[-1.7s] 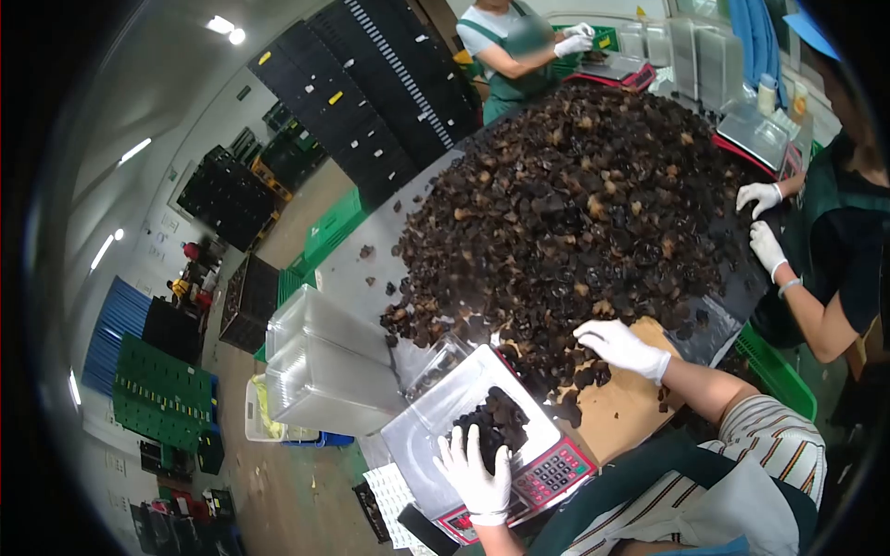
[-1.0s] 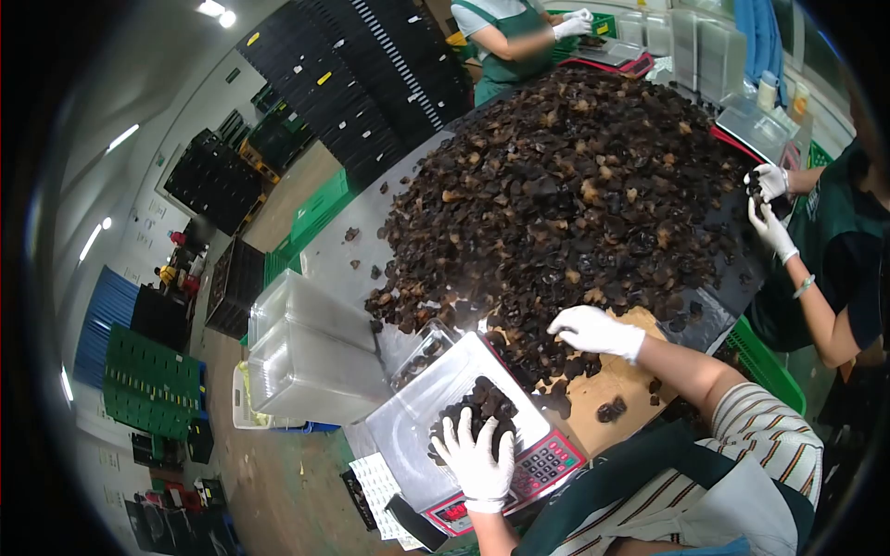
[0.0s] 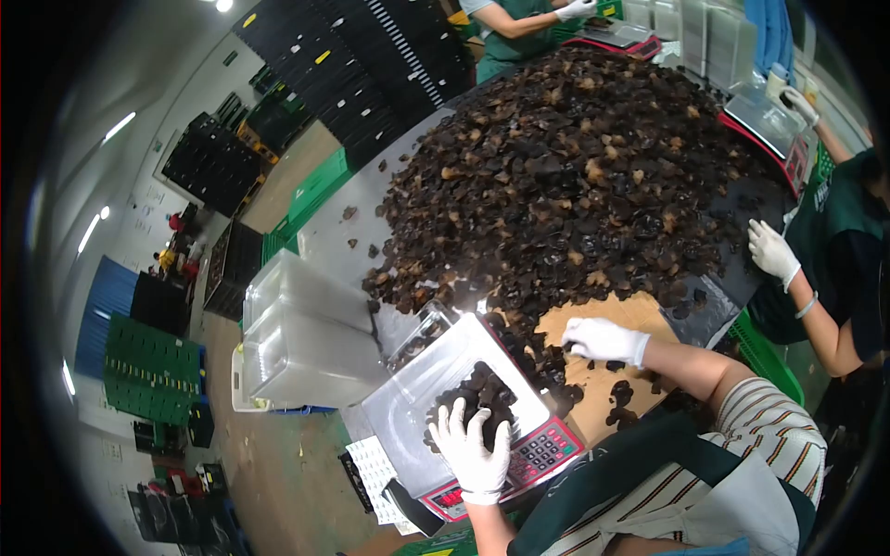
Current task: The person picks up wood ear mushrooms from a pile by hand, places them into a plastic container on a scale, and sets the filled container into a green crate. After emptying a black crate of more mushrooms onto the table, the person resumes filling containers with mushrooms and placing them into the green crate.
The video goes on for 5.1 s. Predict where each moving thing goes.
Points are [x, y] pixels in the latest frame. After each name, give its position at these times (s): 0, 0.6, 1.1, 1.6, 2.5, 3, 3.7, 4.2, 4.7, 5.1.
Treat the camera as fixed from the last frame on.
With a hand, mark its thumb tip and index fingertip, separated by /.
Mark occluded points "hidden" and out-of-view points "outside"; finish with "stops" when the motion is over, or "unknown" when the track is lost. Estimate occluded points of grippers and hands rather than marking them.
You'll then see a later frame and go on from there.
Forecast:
clear plastic clamshell container: [470, 404] [470, 404] [470, 404] [470, 404] [466, 411] [477, 405] [502, 440] [501, 470] outside outside
left hand: [504, 427]/[487, 409] [461, 451]/[457, 451] [378, 486]/[366, 478] [473, 414]/[455, 390] [446, 463]/[442, 449] [471, 467]/[466, 457] [455, 454]/[443, 449] [450, 488]/[432, 492] outside outside
right hand: [571, 351]/[565, 342] [491, 357]/[484, 339] [579, 353]/[572, 350] [482, 383]/[469, 377] [464, 345]/[450, 340] [530, 395]/[523, 384] [513, 377]/[520, 374] [497, 405]/[508, 401] [514, 513]/[500, 514] [504, 487]/[492, 485]

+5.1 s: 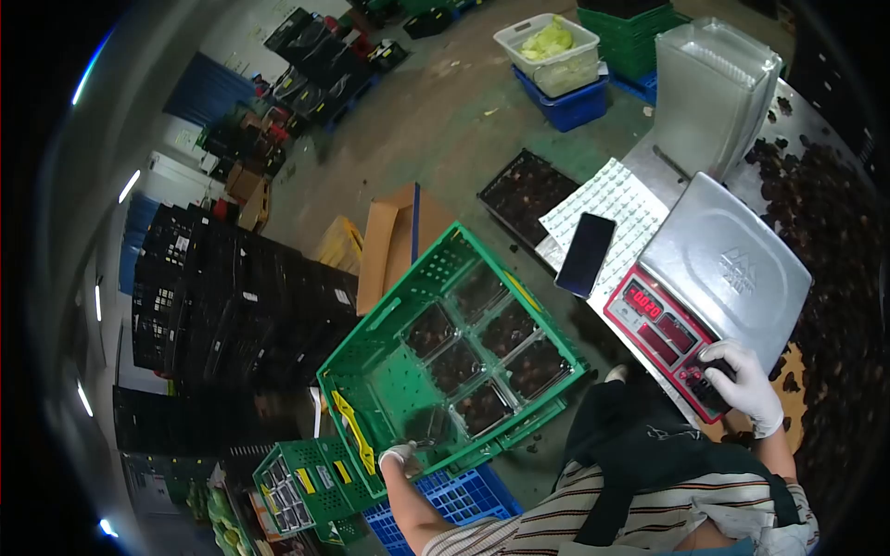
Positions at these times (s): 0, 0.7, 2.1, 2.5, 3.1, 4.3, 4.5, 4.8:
left hand: [405, 436]/[407, 451] [475, 261]/[472, 251] unknown
right hand: [709, 375]/[709, 362] [753, 358]/[753, 347] unknown

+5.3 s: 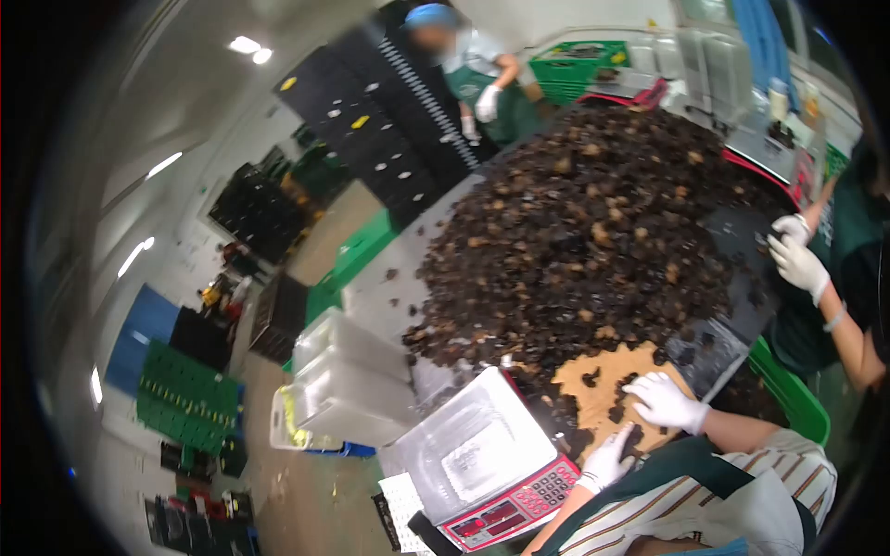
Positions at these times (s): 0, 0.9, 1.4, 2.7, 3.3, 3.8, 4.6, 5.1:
handful of dark wood ear mushrooms: hidden [621, 441] [622, 438] [600, 425] [534, 458] [470, 482] [476, 462] [473, 463]
left hand: [631, 458]/[630, 426] [613, 443]/[611, 433] [611, 438]/[616, 427] [603, 426]/[587, 407] [589, 431]/[611, 421] [476, 476]/[469, 467] [489, 458]/[464, 445] [542, 482]/[532, 465]
right hand: [637, 406]/[628, 389] [592, 394]/[585, 380] [611, 405]/[603, 394] [622, 407]/[609, 386] [591, 450]/[590, 440] [588, 414]/[583, 407] [589, 400]/[581, 384] [627, 378]/[629, 363]

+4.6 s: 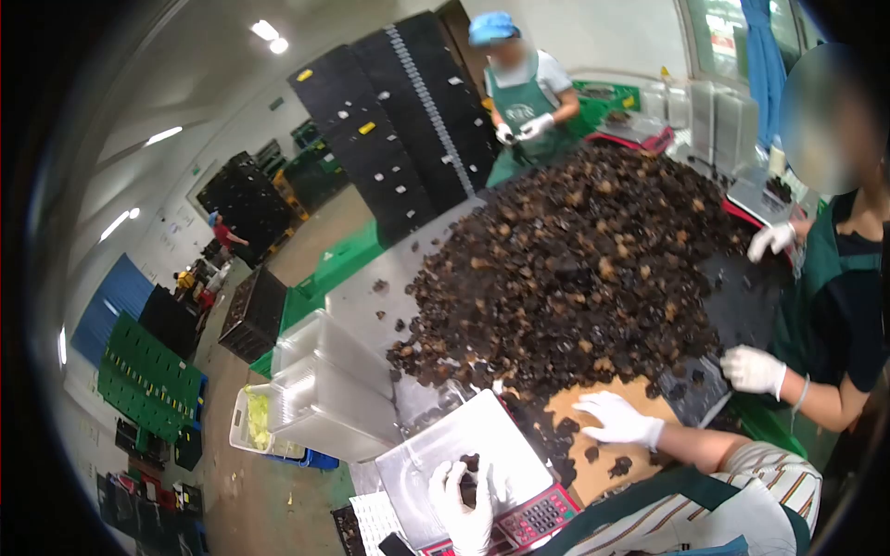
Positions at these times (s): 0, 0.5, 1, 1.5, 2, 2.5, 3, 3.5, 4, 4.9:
handful of dark wood ear mushrooms: hidden hidden [627, 459] [616, 454] [609, 465] [555, 459] [516, 479] [512, 472] [431, 498] [461, 479]
clump of brown wood ear mushrooms: hidden hidden hidden hidden hidden hidden [566, 468] [601, 418] [538, 435] [483, 454]
left hand: [489, 482]/[462, 467] [544, 508]/[534, 491] [623, 452]/[619, 433] [591, 440]/[608, 441] [594, 453]/[596, 451] [554, 449]/[547, 440] [511, 472]/[500, 464] [507, 464]/[496, 454] [449, 489]/[421, 478] [480, 484]/[451, 464]
right hand: [585, 429]/[578, 413] [625, 409]/[627, 394] [655, 389]/[653, 386] [636, 443]/[628, 431] [674, 433]/[668, 438] [637, 412]/[632, 408] [572, 472]/[566, 459] [609, 390]/[582, 409] [540, 408]/[523, 424] [600, 452]/[599, 450]

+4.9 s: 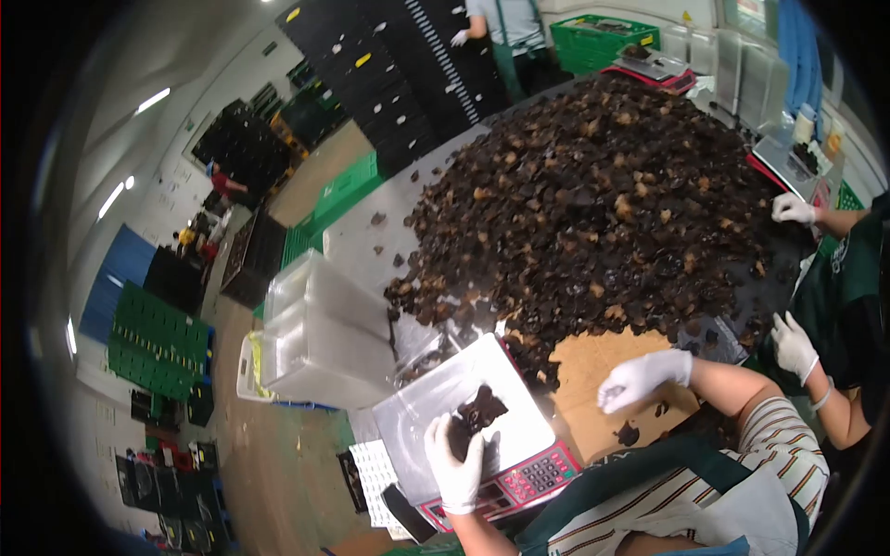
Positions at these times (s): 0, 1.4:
handful of dark wood ear mushrooms: [458, 436] [475, 422]
left hand: [478, 441]/[447, 418] [526, 443]/[510, 417]
right hand: [606, 413]/[604, 409] [652, 370]/[645, 343]

